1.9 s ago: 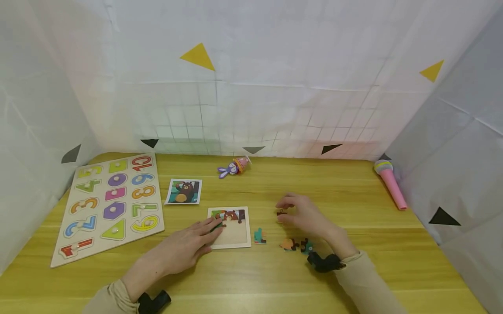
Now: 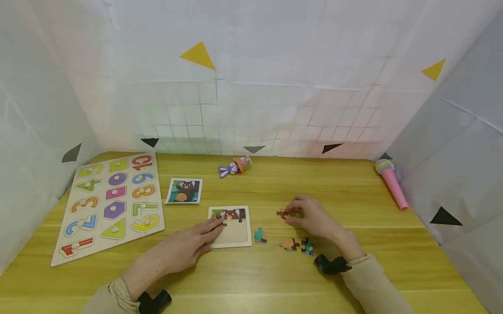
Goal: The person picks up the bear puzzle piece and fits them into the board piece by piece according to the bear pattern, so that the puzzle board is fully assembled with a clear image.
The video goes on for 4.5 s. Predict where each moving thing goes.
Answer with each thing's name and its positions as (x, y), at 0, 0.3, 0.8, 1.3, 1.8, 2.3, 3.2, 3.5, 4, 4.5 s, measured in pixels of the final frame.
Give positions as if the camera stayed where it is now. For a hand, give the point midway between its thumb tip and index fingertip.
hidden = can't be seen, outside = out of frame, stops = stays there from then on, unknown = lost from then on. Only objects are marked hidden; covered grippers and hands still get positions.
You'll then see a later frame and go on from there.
brown bear chest puzzle piece: (283, 215) (282, 215) (282, 216) (281, 214) (272, 212) (248, 216) (230, 222) stops
right hand: (290, 217) (290, 217) (291, 216) (291, 214) (282, 211) (257, 215) (239, 222) (238, 224) stops

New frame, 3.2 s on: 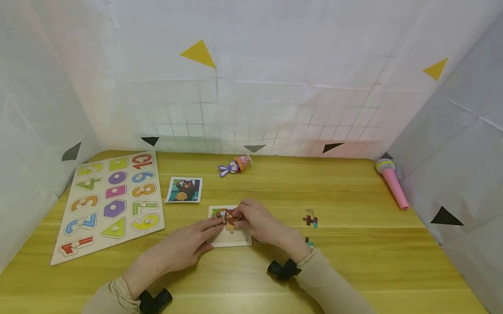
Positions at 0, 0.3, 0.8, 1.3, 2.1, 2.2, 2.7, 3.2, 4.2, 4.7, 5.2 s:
right hand: (240, 222) (238, 223) (238, 224) (237, 227) (238, 225) (238, 225) (238, 223) (236, 223) (238, 224) (249, 220) (285, 211)

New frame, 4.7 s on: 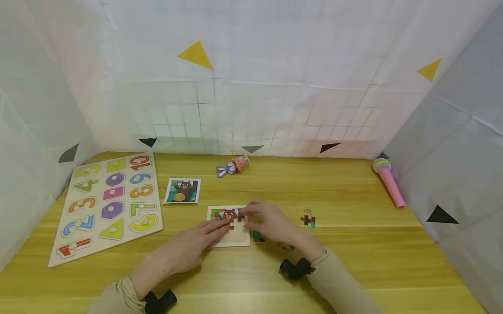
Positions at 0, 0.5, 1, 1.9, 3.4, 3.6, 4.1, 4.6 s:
dark brown puzzle piece with teal corner: (308, 220) (308, 220) (308, 220) (309, 220) (308, 216) (308, 214) (297, 212) (277, 212)
right hand: (247, 220) (282, 211) (312, 214) (317, 220) (317, 218) (317, 216) (304, 213) (285, 213)

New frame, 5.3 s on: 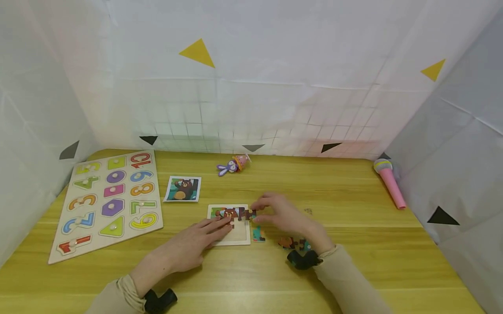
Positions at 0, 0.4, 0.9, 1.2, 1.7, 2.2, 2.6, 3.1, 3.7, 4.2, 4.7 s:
dark brown puzzle piece with teal corner: (249, 215) (241, 221) stops
right hand: (256, 216) (249, 223) (246, 223) (245, 224) (247, 225) (247, 225) (247, 227) (247, 227) (248, 226) (255, 220) (269, 228)

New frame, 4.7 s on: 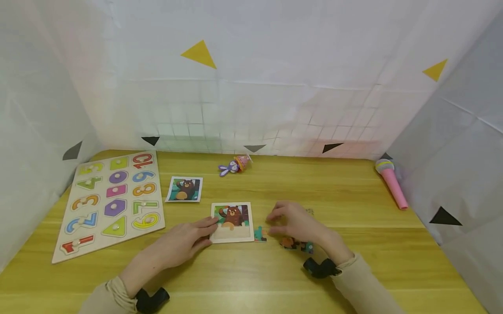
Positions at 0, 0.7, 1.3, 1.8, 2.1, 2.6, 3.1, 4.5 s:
teal corner puzzle piece: (260, 234) (261, 234) (262, 231) (262, 231) (262, 231) (263, 231) (249, 228) (220, 231)
right hand: (271, 228) (266, 237) (269, 234) (269, 236) (269, 236) (270, 236) (257, 233) (228, 236)

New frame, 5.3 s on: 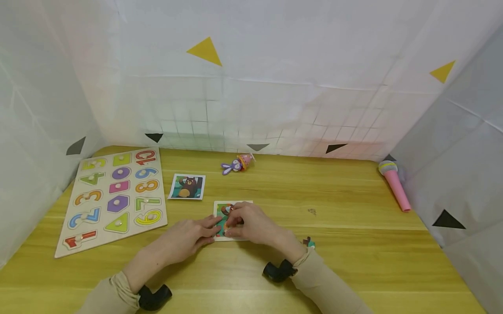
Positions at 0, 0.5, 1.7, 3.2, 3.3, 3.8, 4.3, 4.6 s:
orange bear belly puzzle piece: (291, 245) (291, 245) (291, 245) (290, 240) (290, 240) (289, 236) stops
right hand: (230, 233) (234, 232) (283, 226) (297, 241) stops

